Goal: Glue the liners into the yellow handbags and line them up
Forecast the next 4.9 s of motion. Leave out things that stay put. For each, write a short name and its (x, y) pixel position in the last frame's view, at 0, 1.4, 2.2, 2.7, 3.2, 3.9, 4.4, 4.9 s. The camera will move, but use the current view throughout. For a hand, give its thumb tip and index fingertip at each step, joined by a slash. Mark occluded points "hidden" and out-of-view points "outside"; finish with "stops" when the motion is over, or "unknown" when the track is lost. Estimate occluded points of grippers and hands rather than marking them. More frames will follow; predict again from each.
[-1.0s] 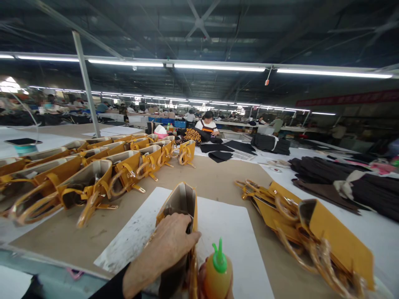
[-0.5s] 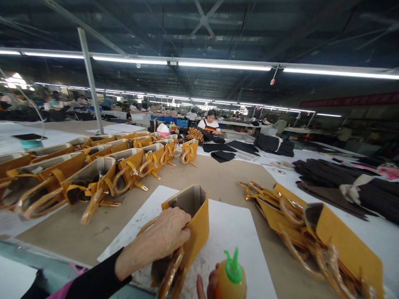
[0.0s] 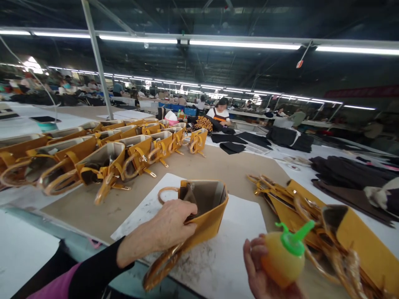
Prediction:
yellow handbag with brown liner: (196, 216) (184, 213) (186, 217) (189, 211) (193, 217) (200, 226) (202, 229) (204, 232)
glue bottle with green nozzle: (284, 256) (226, 187) (226, 189) (206, 203) (216, 160) (238, 198) (244, 202) (254, 221)
left hand: (189, 225)/(187, 226) (179, 202)/(168, 193) (187, 201)/(186, 203) (186, 196)/(178, 188) unknown
right hand: (290, 253)/(264, 231) (231, 180)/(224, 179) (231, 183)/(225, 182) (216, 198)/(211, 197) (223, 157)/(216, 156) (250, 194)/(234, 191) (258, 201)/(239, 194) (270, 219)/(251, 209)

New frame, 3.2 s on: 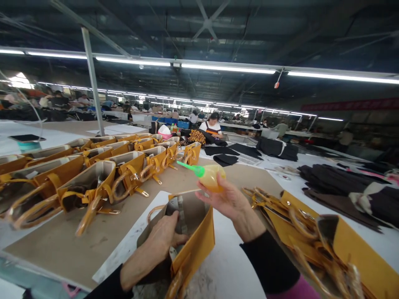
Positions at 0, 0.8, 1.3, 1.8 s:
yellow handbag with brown liner: (190, 241) (198, 252) (200, 256) (202, 259)
glue bottle with green nozzle: (211, 178) (236, 219) (242, 223) (254, 244)
right hand: (218, 175)/(211, 174) (247, 215)/(232, 210) (255, 221)/(237, 213) (269, 242)/(249, 230)

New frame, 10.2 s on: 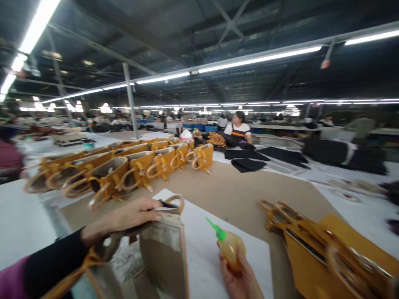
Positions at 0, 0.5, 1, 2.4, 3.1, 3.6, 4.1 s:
yellow handbag with brown liner: (147, 262) (137, 234) (129, 272) (157, 267) (158, 259) stops
glue bottle with green nozzle: (231, 248) (249, 270) outside outside (261, 284) (263, 284) (264, 284)
left hand: (168, 217)/(165, 224) (165, 251)/(163, 250) (160, 222)/(155, 224) (189, 236)/(191, 234) (184, 224)/(191, 226) (184, 223)/(190, 224) (184, 221)/(189, 223)

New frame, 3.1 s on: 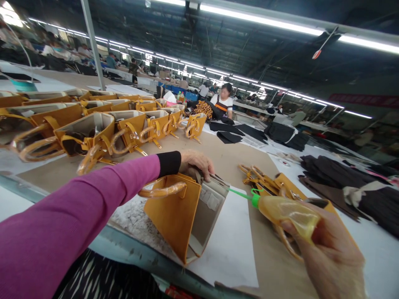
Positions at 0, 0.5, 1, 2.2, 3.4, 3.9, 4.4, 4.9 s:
glue bottle with green nozzle: (286, 214) (284, 214) (282, 214) (279, 217) hidden (272, 232) (265, 246) (255, 260)

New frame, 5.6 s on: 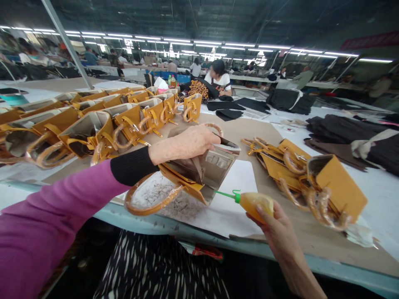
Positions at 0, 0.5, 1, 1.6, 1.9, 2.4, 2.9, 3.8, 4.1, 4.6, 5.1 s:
yellow handbag with brown liner: (198, 166) (188, 177) (188, 178) (187, 182) (186, 183) stops
glue bottle with green nozzle: (256, 205) (244, 195) (241, 190) (242, 194) (240, 193) (239, 199) (238, 203) (233, 217) (235, 218) (235, 231) (236, 230)
left hand: (211, 147)/(211, 153) (196, 167)/(199, 169) (196, 165)/(199, 170) (195, 169)/(198, 173) (194, 170)/(197, 175) (194, 172)/(198, 176) stops
right hand: (259, 204)/(257, 198) (244, 193)/(247, 188) (240, 190)/(244, 185) (242, 193)/(245, 189) (239, 192)/(243, 188) (239, 198)/(242, 193) (240, 201)/(241, 196) (235, 215)/(235, 210) (237, 217)/(238, 209) (235, 233)/(237, 222) (237, 230)/(237, 221)

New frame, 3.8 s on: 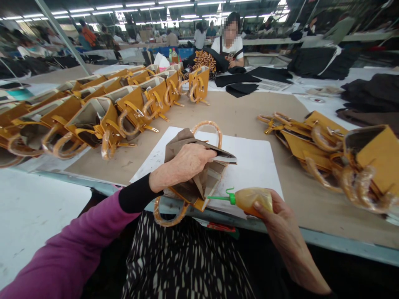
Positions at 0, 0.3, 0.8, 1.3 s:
glue bottle with green nozzle: (252, 201) (254, 202) (255, 216) (256, 215)
right hand: (255, 200)/(254, 193) (258, 202)/(258, 192) (256, 218)/(256, 206) (259, 215)/(257, 205)

